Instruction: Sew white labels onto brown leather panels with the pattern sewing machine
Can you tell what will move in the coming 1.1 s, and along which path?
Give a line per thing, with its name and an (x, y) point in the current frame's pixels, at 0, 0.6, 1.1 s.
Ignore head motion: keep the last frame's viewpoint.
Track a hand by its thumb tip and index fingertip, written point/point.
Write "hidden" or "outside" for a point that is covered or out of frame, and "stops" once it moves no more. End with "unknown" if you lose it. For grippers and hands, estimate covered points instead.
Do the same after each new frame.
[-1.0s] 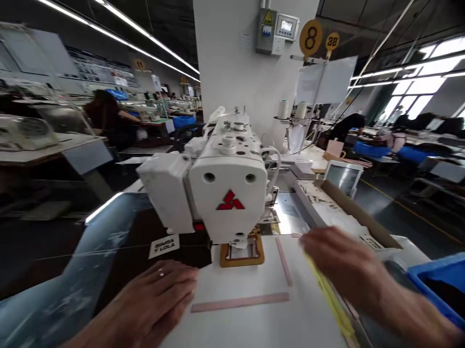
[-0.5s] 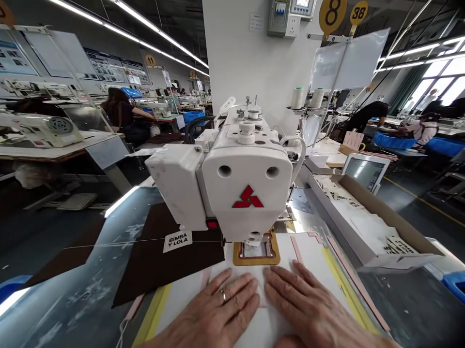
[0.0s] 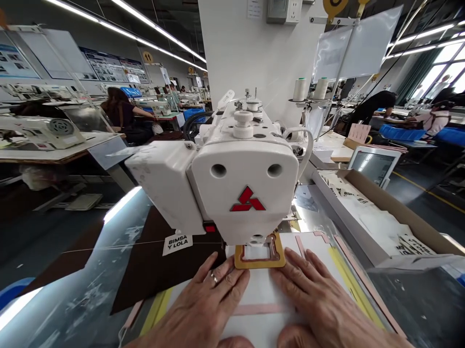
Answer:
left hand: outside/(254, 273) (257, 346)/(260, 265) (255, 337)/(258, 265)
right hand: (278, 335)/(270, 271) (282, 336)/(268, 296) outside/(265, 279)

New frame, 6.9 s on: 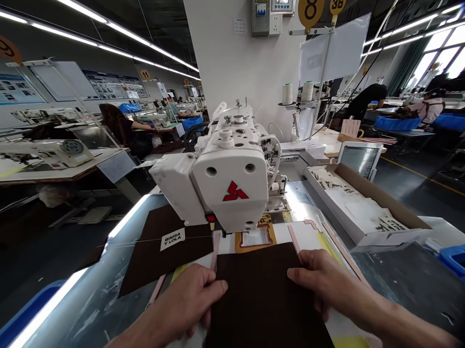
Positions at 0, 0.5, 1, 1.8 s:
brown leather panel: (262, 302) (265, 297) (267, 275) (270, 279)
left hand: (227, 289)/(206, 305) (230, 280)/(212, 291) (230, 256)/(216, 265) (235, 245)/(221, 263)
right hand: (286, 268)/(298, 281) (290, 264)/(305, 274) (282, 237)/(294, 244) (284, 221)/(289, 230)

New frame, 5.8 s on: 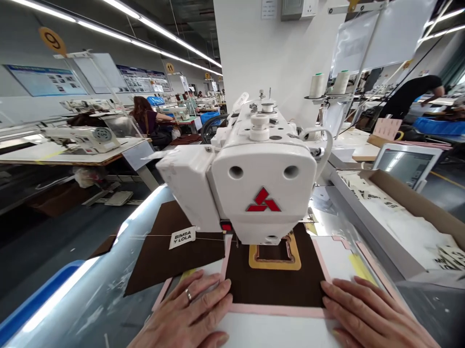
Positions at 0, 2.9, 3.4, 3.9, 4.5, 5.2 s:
white BIMBA Y LOLA label: hidden hidden hidden (325, 286) (288, 320) (280, 271)

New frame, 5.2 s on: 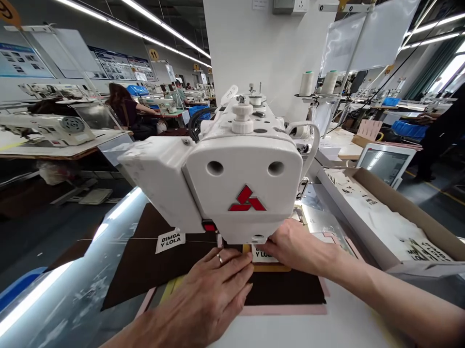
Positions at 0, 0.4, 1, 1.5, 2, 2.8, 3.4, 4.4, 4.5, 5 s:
white BIMBA Y LOLA label: (266, 271) (264, 253) (257, 254) stops
left hand: (249, 283)/(258, 268) (256, 283)/(261, 265) (250, 281)/(260, 262) (247, 281)/(258, 261) (247, 277)/(260, 261) (234, 285)/(253, 264) (231, 282)/(252, 261) (231, 280)/(248, 259) stops

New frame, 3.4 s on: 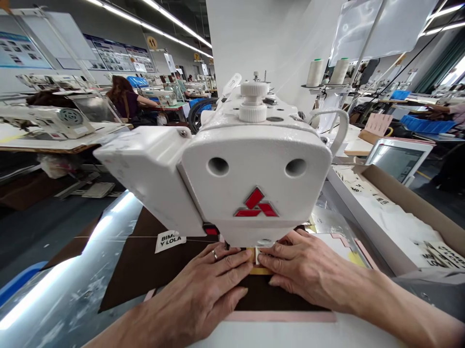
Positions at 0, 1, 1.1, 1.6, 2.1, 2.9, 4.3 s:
brown leather panel: (269, 288) (269, 288) (269, 288) (269, 288) (269, 288) (266, 268) (253, 296)
left hand: (234, 284)/(256, 262) (234, 282)/(251, 260) (234, 282)/(251, 260) (232, 280)/(252, 262) (233, 279)/(253, 262) (237, 262)/(250, 247) (238, 288)/(251, 259)
right hand: (270, 281)/(258, 266) (272, 279)/(261, 267) (272, 279)/(260, 266) (271, 279)/(258, 265) (269, 275)/(262, 269) (271, 255)/(262, 253) (263, 307)/(252, 277)

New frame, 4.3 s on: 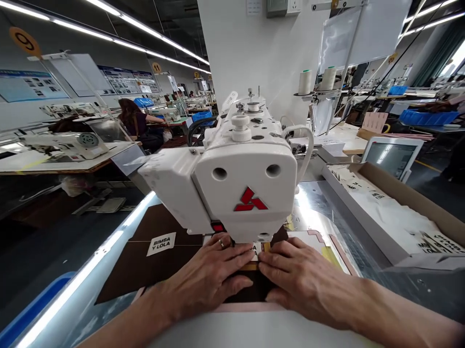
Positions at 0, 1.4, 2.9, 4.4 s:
brown leather panel: (257, 284) (254, 282) (264, 273) (264, 257)
left hand: (245, 281)/(255, 256) (241, 282)/(259, 258) (244, 284)/(260, 258) (242, 265)/(254, 240)
right hand: (267, 296)/(256, 271) (264, 293)/(257, 274) (346, 255)/(327, 242) (350, 254)/(335, 245)

